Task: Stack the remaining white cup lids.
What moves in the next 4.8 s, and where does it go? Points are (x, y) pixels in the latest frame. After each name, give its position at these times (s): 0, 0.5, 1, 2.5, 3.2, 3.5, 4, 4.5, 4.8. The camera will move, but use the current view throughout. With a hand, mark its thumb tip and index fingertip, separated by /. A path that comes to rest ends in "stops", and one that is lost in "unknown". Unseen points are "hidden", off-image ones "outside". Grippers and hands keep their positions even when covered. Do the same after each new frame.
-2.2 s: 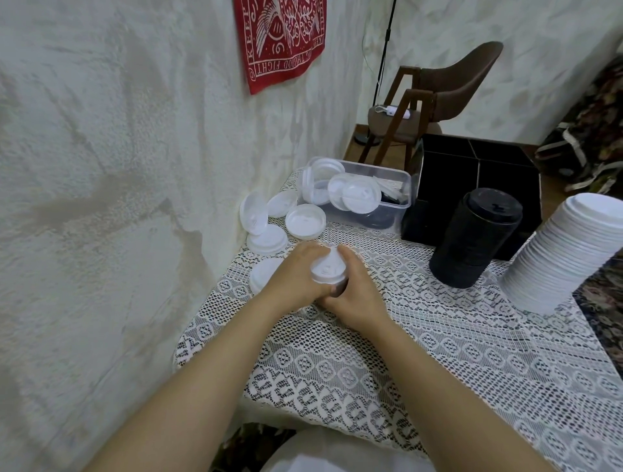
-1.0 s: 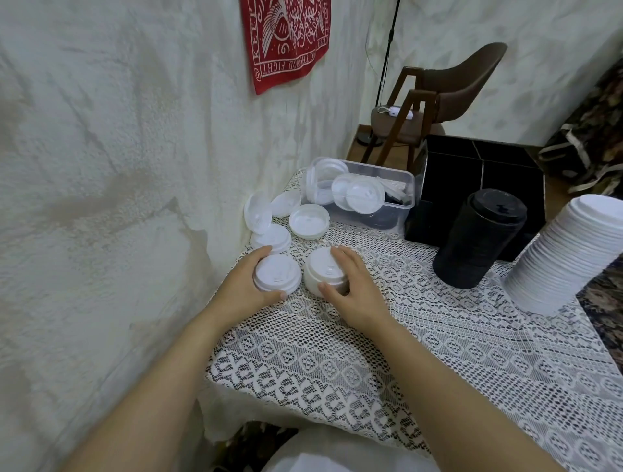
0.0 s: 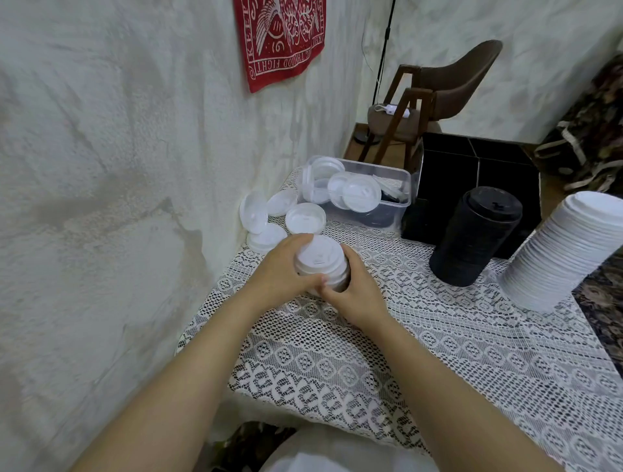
stack of white cup lids: (329, 273) (329, 273) (321, 270) (332, 268) (323, 267) (322, 270) (321, 270) (300, 261) (288, 260)
white cup lid: hidden (262, 272) (282, 271) (330, 257) (323, 260) (322, 263) hidden hidden hidden
left hand: (325, 276)/(311, 231) (331, 282)/(322, 239) (306, 288)/(289, 233) (335, 276)/(321, 235) (330, 276)/(322, 239) (328, 282)/(319, 242) (335, 285)/(318, 242) (317, 276)/(294, 234) (303, 278)/(283, 233)
right hand: (312, 284)/(332, 248) (315, 292)/(343, 242) (306, 288)/(328, 244) (313, 291)/(344, 238) (315, 288)/(331, 242) (316, 291)/(331, 243) (325, 291)/(328, 247) (320, 255)/(309, 235) (313, 238)/(311, 215)

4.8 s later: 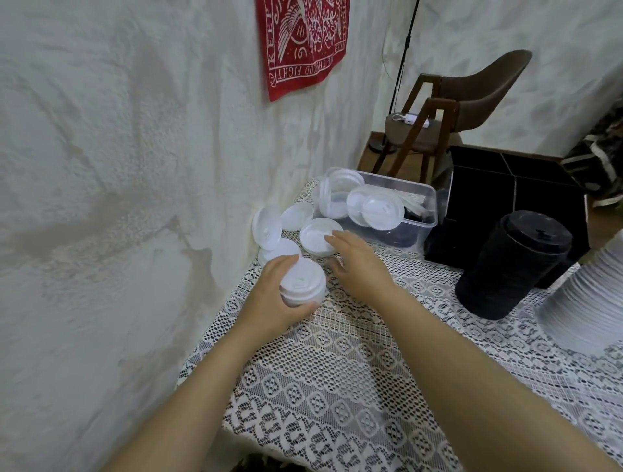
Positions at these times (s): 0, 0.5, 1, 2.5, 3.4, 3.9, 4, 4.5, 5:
white cup lid: (319, 236) (322, 235) (352, 256) (342, 257) (303, 273) stops
left hand: (317, 302)/(298, 252) (318, 303)/(298, 253) (318, 302)/(298, 252) (327, 302)/(291, 247) (320, 303)/(289, 248) (317, 292)/(292, 252) stops
right hand: (329, 257)/(327, 232) (333, 248)/(332, 244) (372, 242)/(365, 256) (332, 276)/(337, 236) (297, 295)/(289, 266) (332, 264)/(330, 231) (334, 275)/(340, 236) (333, 291)/(352, 249) (345, 289)/(354, 245)

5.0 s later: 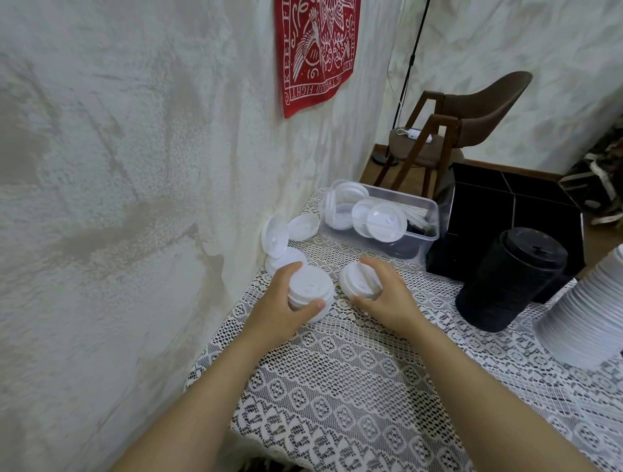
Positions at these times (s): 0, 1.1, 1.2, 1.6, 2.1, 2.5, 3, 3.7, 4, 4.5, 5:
white cup lid: (359, 279) (355, 290) (356, 290) (369, 284) (379, 322) (400, 305) (397, 317) (412, 315) stops
white cup lid: hidden hidden hidden hidden (359, 316) (356, 321) (348, 329) (353, 303) (321, 282) (312, 288) (312, 289)
left hand: (322, 297)/(300, 260) (322, 298)/(300, 259) (323, 298)/(300, 259) (303, 284)/(301, 273) (351, 315)/(359, 307) (339, 314)/(349, 314) (304, 311)/(304, 303) (323, 302)/(292, 266) (333, 312)/(305, 273) (337, 319)/(299, 268) (327, 306)/(304, 267)
right hand: (350, 298)/(358, 256) (345, 306)/(337, 271) (345, 305)/(340, 267) (351, 301)/(363, 257) (354, 331)/(357, 281) (371, 305)/(380, 261) (383, 322)/(388, 278) (343, 323)/(363, 272) (320, 310)/(318, 253) (321, 315)/(306, 264) (311, 324)/(306, 267)

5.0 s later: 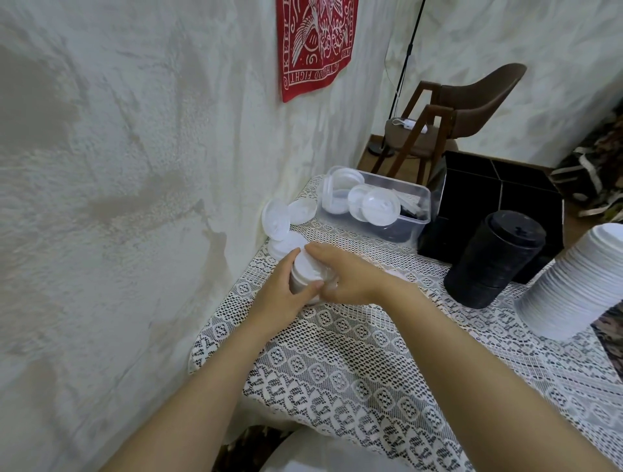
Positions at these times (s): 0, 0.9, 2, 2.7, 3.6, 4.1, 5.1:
white cup lid: (395, 275) (380, 277) (312, 264) (316, 257) stops
white cup lid: (275, 219) (275, 219) (275, 219) (276, 218) (292, 243) (295, 245) (291, 236)
left hand: (324, 282)/(302, 247) (323, 284)/(300, 245) (324, 299)/(298, 246) (284, 231)/(270, 233) (289, 258)/(284, 234) (294, 263)/(283, 233) (297, 253)/(281, 220)
right hand: (309, 297)/(304, 247) (364, 289)/(383, 255) (303, 286)/(307, 248) (300, 287)/(304, 251) (304, 290)/(305, 253) (303, 290)/(309, 259) (304, 296)/(319, 252)

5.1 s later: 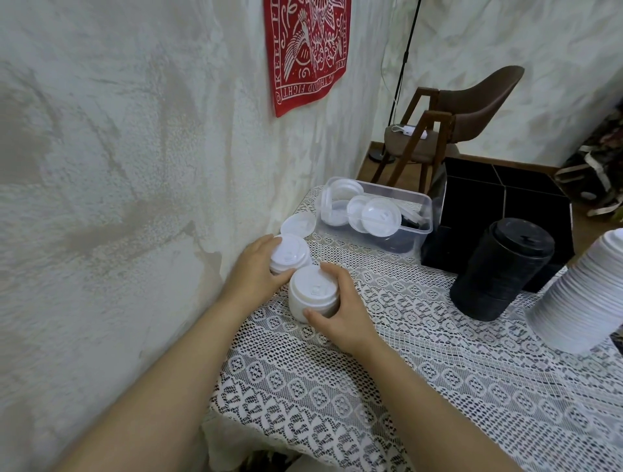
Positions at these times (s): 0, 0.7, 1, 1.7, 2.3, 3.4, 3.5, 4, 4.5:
white cup lid: (289, 252) (316, 275) (315, 280) (310, 280) (312, 281) hidden hidden hidden hidden
white cup lid: (288, 258) (288, 258) (288, 258) (294, 258) (295, 240) (314, 281) stops
left hand: (296, 269)/(278, 235) (320, 295)/(309, 258) (324, 304)/(312, 268) (304, 270)/(287, 236) (304, 255)/(285, 222) (325, 305)/(315, 266) (327, 305)/(317, 268) (296, 242)/(296, 223) (298, 227)/(301, 225)
right hand: (303, 315)/(318, 268) (299, 314)/(334, 251) (300, 314)/(321, 258) (297, 315)/(310, 269) (296, 316)/(316, 267) stops

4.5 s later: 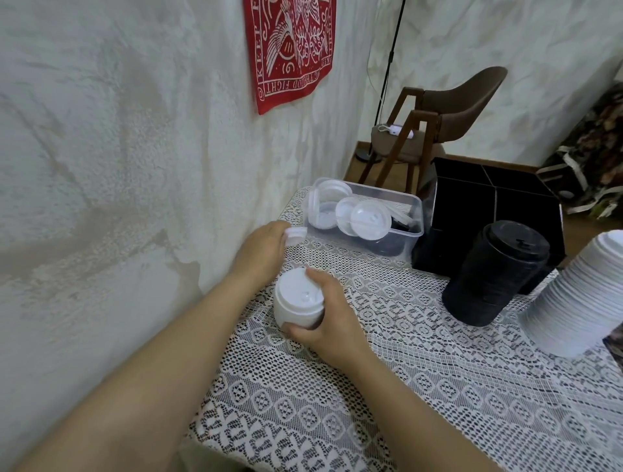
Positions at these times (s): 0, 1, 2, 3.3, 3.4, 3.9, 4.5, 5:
stack of white cup lids: (299, 299) (298, 300) (304, 299) (308, 295) (314, 294) (427, 328) (578, 380) (591, 372)
white cup lid: (295, 235) (287, 262) (303, 289) (311, 283) (318, 282) (440, 319) (609, 375) (621, 365)
left hand: (284, 232)/(287, 229) (288, 274)/(280, 249) (306, 313)/(303, 265) (309, 336)/(294, 271) (311, 334)/(300, 269) (423, 377)/(405, 294) (571, 431)/(552, 336) (586, 416)/(563, 337)
right hand: (284, 328)/(306, 271) (283, 328)/(306, 272) (279, 332)/(313, 265) (290, 312)/(317, 262) (298, 312)/(325, 261) (407, 348)/(443, 294) (552, 394)/(609, 345) (577, 384)/(622, 342)

